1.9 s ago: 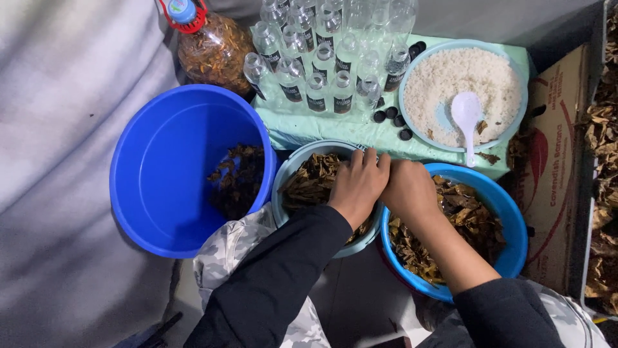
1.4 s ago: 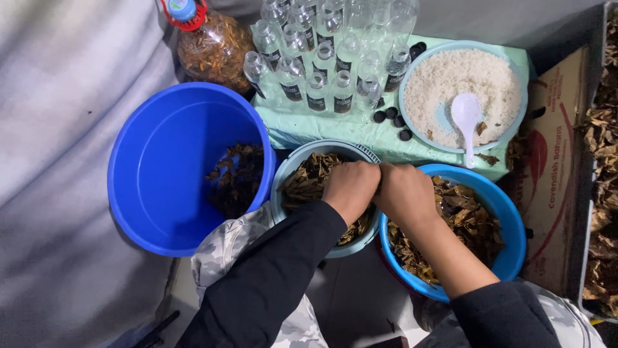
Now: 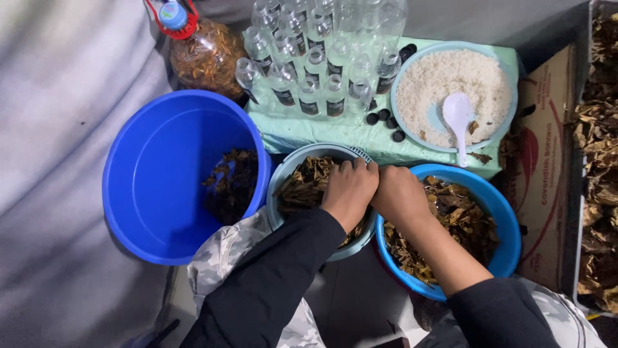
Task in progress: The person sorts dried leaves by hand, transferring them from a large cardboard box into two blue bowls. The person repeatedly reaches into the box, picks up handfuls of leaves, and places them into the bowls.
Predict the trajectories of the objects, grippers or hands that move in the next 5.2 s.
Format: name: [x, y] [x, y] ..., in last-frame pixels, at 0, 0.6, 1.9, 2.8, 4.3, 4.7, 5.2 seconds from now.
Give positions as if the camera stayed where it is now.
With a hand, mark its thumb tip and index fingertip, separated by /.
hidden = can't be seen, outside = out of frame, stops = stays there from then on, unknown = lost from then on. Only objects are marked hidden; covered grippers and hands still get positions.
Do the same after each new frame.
small bunch of dried brown leaves: [373, 196] [369, 192] [375, 188] [360, 177] [362, 178] hidden hidden
left hand: [368, 171]/[363, 172] [354, 173]/[354, 157] [365, 171]/[361, 175] [352, 156]/[345, 171] [350, 168]/[356, 151] [459, 181]/[478, 156] outside
right hand: [374, 179]/[382, 195] [375, 179]/[380, 174] [377, 172]/[385, 181] [365, 176]/[375, 172] [359, 194]/[362, 171] [478, 198]/[482, 182] unknown

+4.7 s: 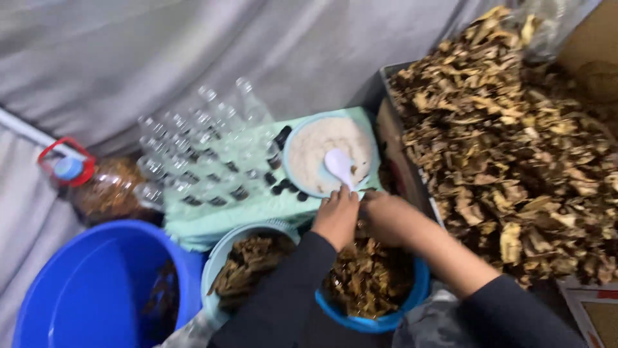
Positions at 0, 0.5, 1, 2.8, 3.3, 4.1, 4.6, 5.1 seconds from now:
handful of dried brown leaves: hidden hidden hidden [501, 82] [467, 105] [403, 149] [292, 267] [287, 256]
left hand: [347, 221]/[352, 196] [446, 134]/[441, 93] [452, 136]/[451, 95] [468, 117]/[462, 103] [449, 124]/[444, 124] [390, 167]/[388, 147] [285, 277]/[281, 255] [269, 268]/[278, 241]

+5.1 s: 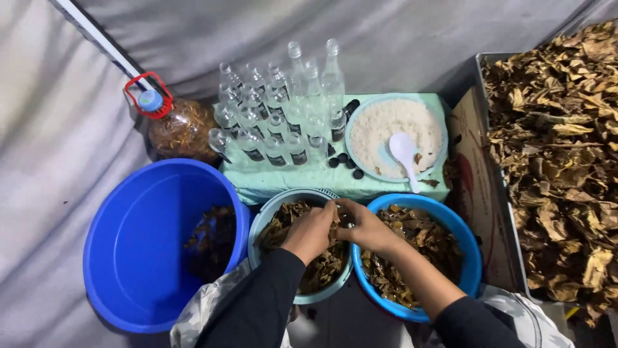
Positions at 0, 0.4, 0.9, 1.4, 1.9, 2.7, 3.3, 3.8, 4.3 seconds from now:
handful of dried brown leaves: [339, 221] [333, 229] [329, 214] [324, 227] [331, 225] [336, 222] [335, 227] [337, 216] [335, 222]
left hand: [319, 228]/[331, 207] [316, 226]/[328, 191] [316, 221]/[318, 221] [316, 228]/[314, 231] [318, 221]/[320, 206] [323, 215]/[323, 208] [324, 217]/[322, 226] [322, 213]/[321, 207] [323, 212]/[321, 222]
right hand: [333, 230]/[334, 203] [334, 238]/[325, 201] [332, 221]/[328, 207] [333, 220]/[327, 213] [335, 220]/[336, 208] [341, 221]/[339, 208] [335, 215]/[340, 221] [342, 219]/[340, 192] [339, 218]/[342, 219]

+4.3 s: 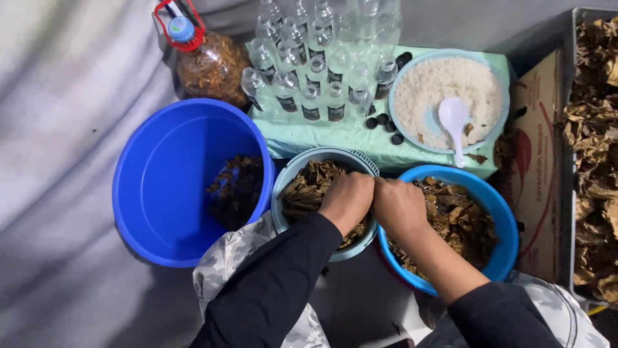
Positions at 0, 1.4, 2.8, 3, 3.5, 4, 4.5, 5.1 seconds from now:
left hand: [363, 184]/[360, 194] [355, 185]/[357, 176] [355, 184]/[355, 185] [360, 183]/[357, 197] [348, 190]/[351, 170] [358, 184]/[358, 188] [352, 184]/[355, 175] [359, 186]/[361, 184]
right hand: [378, 192]/[380, 194] [374, 188]/[380, 183] [374, 186]/[378, 183] [375, 186]/[380, 195] [373, 185]/[373, 173] [373, 189]/[377, 193] [373, 183]/[373, 168] [380, 185]/[380, 190]

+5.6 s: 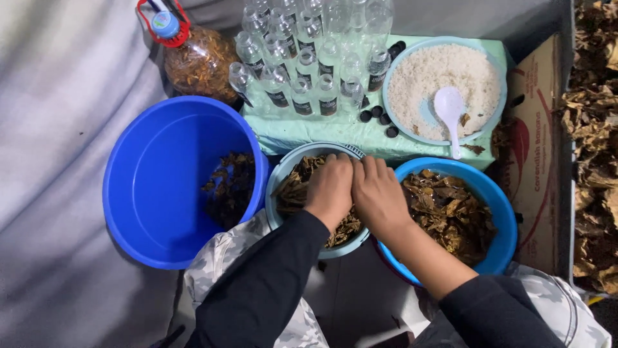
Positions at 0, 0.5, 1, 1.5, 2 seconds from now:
left hand: [342, 177]/[341, 166] [350, 183]/[347, 190] [336, 175]/[335, 156] [348, 180]/[345, 191] [348, 182]/[342, 174]
right hand: [360, 180]/[357, 162] [366, 183]/[368, 182] [360, 185]/[360, 168] [366, 182]/[367, 173] [358, 177]/[360, 162]

